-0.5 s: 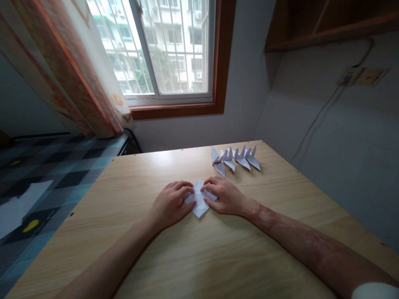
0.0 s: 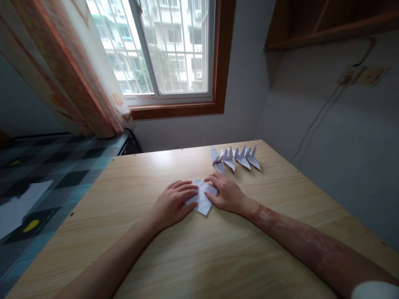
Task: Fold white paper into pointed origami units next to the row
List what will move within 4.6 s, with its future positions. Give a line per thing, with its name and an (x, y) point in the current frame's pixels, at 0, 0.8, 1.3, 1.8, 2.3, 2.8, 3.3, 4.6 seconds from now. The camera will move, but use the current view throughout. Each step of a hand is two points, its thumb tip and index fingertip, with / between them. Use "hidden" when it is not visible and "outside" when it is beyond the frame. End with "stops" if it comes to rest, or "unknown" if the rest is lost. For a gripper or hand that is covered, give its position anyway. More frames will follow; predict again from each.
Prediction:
left hand: (197, 203)/(200, 196) (194, 200)/(196, 201) (190, 195)/(200, 190) (197, 200)/(191, 192) (197, 200)/(188, 193) (194, 198)/(193, 193) (193, 199)/(198, 196) (200, 203)/(200, 199)
right hand: (207, 192)/(204, 184) (213, 189)/(208, 190) (209, 192)/(204, 194) (207, 192)/(210, 194) (206, 191)/(210, 195) (206, 192)/(209, 196) (205, 192)/(209, 195) (213, 203)/(201, 197)

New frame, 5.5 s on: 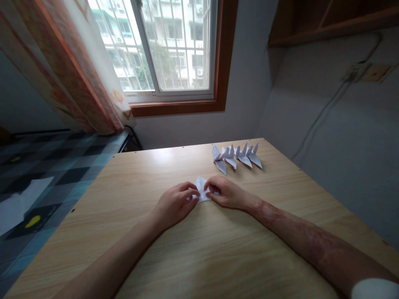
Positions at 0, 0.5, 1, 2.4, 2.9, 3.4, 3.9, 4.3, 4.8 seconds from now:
folded white paper: (201, 189) (202, 188) (201, 189) (204, 201) (203, 199) (203, 193) stops
left hand: (196, 198)/(200, 199) (200, 208)/(207, 205) (201, 206)/(203, 210) (196, 199)/(193, 200) (199, 206)/(197, 197) (195, 198)/(197, 192) stops
right hand: (209, 194)/(205, 193) (208, 193)/(207, 196) (208, 196)/(207, 197) (208, 192)/(213, 193) (209, 191)/(215, 194) (207, 192)/(206, 183) (207, 194)/(205, 183) (209, 191)/(210, 188) (216, 185)/(213, 177)

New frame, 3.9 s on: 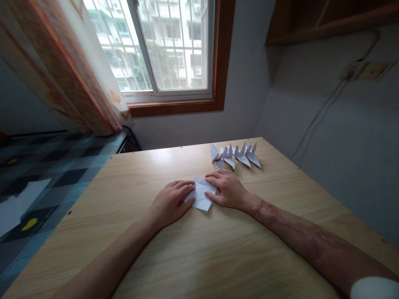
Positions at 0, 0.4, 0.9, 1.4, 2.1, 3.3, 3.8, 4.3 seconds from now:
left hand: (193, 198)/(196, 192) (193, 198)/(195, 192) (193, 196)/(194, 194) (189, 199)/(192, 194) (200, 209)/(192, 197) (192, 196)/(194, 191) (190, 191)/(192, 193) (194, 199)/(193, 193)
right hand: (205, 194)/(203, 183) (207, 191)/(208, 188) (214, 185)/(211, 178) (206, 195)/(209, 188) (205, 207)/(194, 197) (205, 209)/(192, 190) (204, 209)/(195, 197) (207, 200)/(203, 198)

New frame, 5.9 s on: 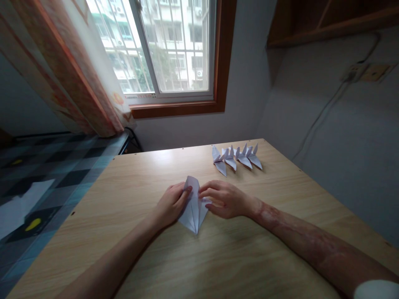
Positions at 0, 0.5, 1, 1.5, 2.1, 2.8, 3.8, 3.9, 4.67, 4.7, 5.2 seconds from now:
folded white paper: (193, 206) (193, 208) (193, 210) (194, 206) (195, 202) (199, 195) (198, 194) (198, 194) (200, 190) stops
left hand: (192, 187)/(190, 200) (193, 190)/(193, 198) (195, 191)/(189, 203) (194, 193)/(191, 196) (199, 214)/(193, 176) (201, 214)/(203, 191) (192, 201)/(198, 196) (193, 201)/(199, 196) (199, 208)/(201, 191) (199, 207)/(201, 192) (195, 204)/(201, 199)
right hand: (207, 207)/(199, 201) (207, 201)/(198, 196) (205, 201)/(201, 202) (206, 216)/(196, 212) (205, 210)/(200, 207) (207, 197)/(202, 193) (206, 218)/(198, 190) (205, 215)/(198, 191) (206, 201)/(201, 190) (206, 203)/(201, 190) (204, 204)/(201, 189)

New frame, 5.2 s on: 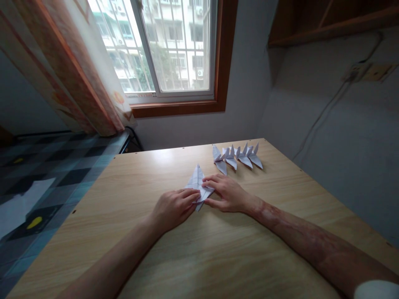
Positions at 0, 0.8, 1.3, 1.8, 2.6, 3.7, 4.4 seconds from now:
folded white paper: (199, 188) (202, 192) (203, 192) (203, 191) (203, 196) (191, 187) (193, 192)
left hand: (196, 203)/(201, 198) (191, 200)/(199, 192) (187, 193)/(193, 189) (189, 194)/(192, 185) (194, 198)/(199, 182) (187, 189)/(187, 188) (181, 193)/(182, 192)
right hand: (205, 203)/(201, 188) (208, 197)/(203, 182) (212, 190)/(201, 181) (213, 185)/(202, 181) (210, 187)/(202, 183) (212, 183)/(206, 177) (205, 200)/(206, 191)

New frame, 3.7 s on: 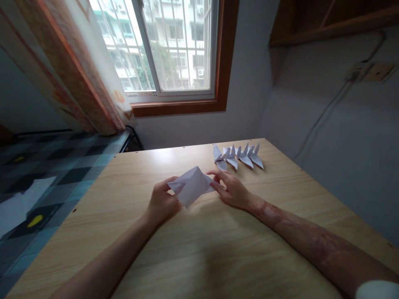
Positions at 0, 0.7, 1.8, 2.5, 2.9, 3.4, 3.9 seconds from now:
left hand: (187, 188)/(187, 187) (182, 192)/(183, 191) (197, 202)/(193, 201) (196, 192)/(194, 193) (199, 196)/(193, 200) (200, 195)/(194, 201) (196, 195)/(193, 190)
right hand: (212, 183)/(207, 176) (206, 200)/(206, 190) (207, 196)/(208, 191) (208, 193)/(208, 192) (205, 198)/(207, 193) (205, 196)/(206, 194) (206, 195)/(209, 194)

